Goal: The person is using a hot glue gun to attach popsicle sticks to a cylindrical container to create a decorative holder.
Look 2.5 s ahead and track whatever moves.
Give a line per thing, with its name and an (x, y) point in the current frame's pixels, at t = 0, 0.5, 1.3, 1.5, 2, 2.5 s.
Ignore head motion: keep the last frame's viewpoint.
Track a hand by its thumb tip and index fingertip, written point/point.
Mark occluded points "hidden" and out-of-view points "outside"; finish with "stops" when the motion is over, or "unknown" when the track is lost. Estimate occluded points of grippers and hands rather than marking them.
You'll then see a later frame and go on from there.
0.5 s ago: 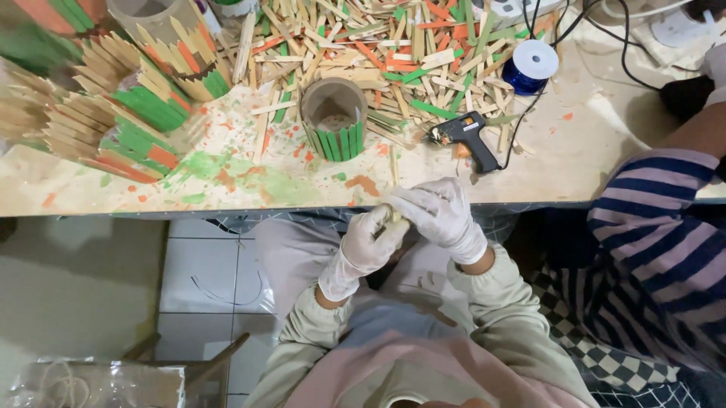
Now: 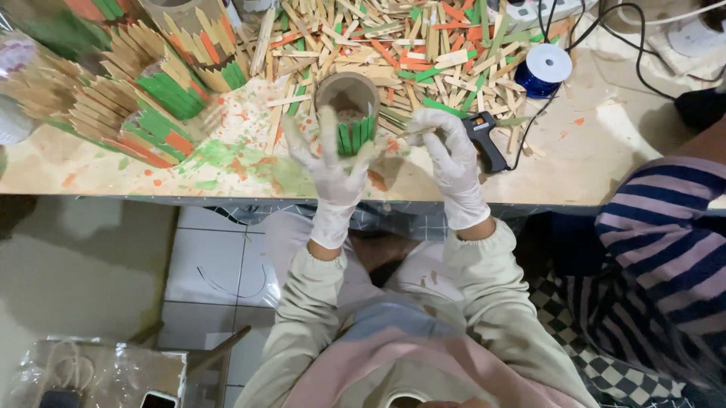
plain wooden popsicle stick: (415, 133) (417, 135) (362, 146) stops
left hand: (375, 141)/(323, 114) (384, 145)/(300, 105) (352, 148)/(280, 102) (353, 149)/(284, 101) (356, 149)/(295, 97) (356, 150)/(299, 96)
right hand: (427, 131)/(422, 116) (434, 128)/(430, 121) (372, 142)/(367, 138) (370, 142)/(366, 139) (362, 144)/(360, 134) (364, 143)/(363, 130)

